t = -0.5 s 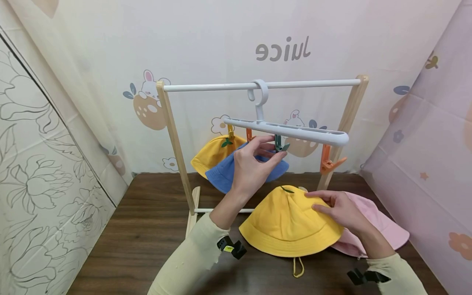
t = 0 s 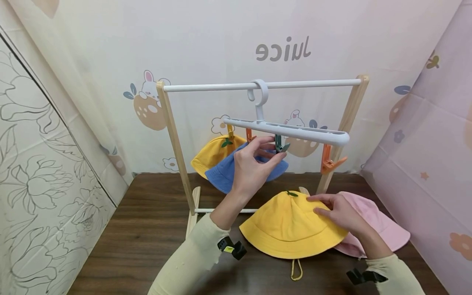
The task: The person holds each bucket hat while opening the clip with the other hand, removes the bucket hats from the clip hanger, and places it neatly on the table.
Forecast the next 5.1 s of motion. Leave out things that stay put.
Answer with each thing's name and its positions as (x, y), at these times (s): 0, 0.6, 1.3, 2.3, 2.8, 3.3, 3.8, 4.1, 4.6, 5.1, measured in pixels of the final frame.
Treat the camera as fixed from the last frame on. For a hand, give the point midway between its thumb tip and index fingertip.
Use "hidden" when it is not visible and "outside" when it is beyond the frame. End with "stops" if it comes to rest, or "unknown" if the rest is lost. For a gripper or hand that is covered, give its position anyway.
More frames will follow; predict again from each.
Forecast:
left hand: (288, 147) (290, 148) (285, 152) (276, 164) (271, 166) (264, 168) (257, 170) (253, 171) (245, 173) (238, 174)
right hand: (318, 207) (318, 210) (320, 211) (324, 211) (327, 210) (330, 208) (331, 208) (332, 207) (334, 204) (332, 202)

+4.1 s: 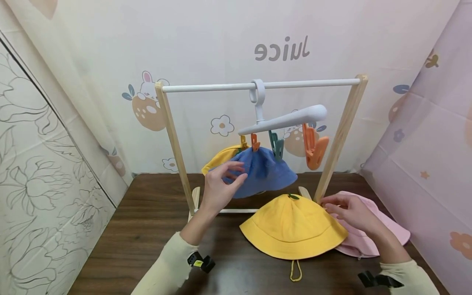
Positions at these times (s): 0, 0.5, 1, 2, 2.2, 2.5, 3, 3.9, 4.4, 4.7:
left hand: (252, 170) (245, 172) (238, 174) (228, 179) (226, 181) (225, 185) (224, 189) (226, 190) (229, 185) (230, 182)
right hand: (332, 206) (333, 203) (332, 201) (325, 192) (324, 191) (323, 189) (321, 184) (315, 176) (309, 173) (307, 171)

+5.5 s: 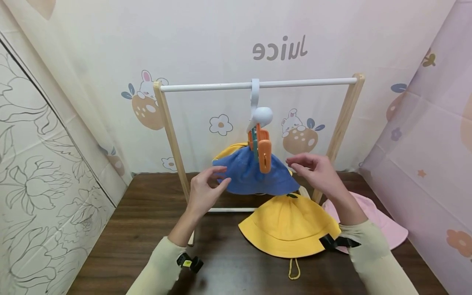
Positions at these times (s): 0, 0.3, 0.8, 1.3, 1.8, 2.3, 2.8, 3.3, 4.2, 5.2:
white clip hanger with colored clips: (258, 119) (258, 119) (258, 119) (258, 119) (247, 118) (243, 120) (241, 121) (239, 120) (235, 120) (231, 119)
left hand: (235, 175) (238, 173) (239, 169) (240, 168) (241, 166) (242, 165) (242, 162) (242, 158) (246, 157) (247, 154)
right hand: (296, 164) (293, 163) (290, 158) (287, 153) (282, 150) (279, 150) (275, 149) (272, 148) (264, 146) (259, 143)

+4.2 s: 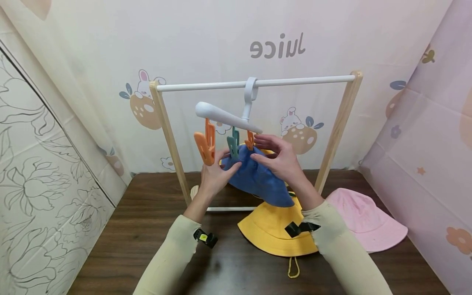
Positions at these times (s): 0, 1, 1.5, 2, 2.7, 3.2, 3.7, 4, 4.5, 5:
blue bucket hat: (257, 177) (255, 179) (254, 178) (253, 178) (249, 177) (245, 177) stops
white clip hanger with colored clips: (232, 119) (227, 118) (227, 118) (228, 117) (223, 117) stops
right hand: (262, 145) (257, 142) (255, 142) (254, 142) (252, 140) (252, 138) stops

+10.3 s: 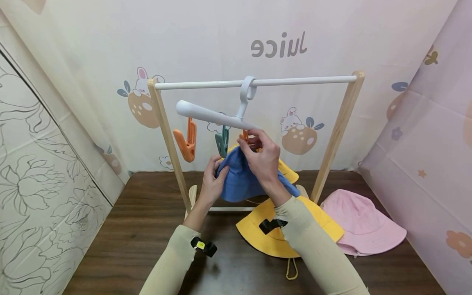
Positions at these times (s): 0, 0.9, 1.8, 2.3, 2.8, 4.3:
blue bucket hat: (240, 177) (241, 178) (240, 181) (240, 182) (239, 185) (236, 190)
left hand: (234, 162) (233, 162) (233, 162) (231, 164) (230, 166) (227, 174)

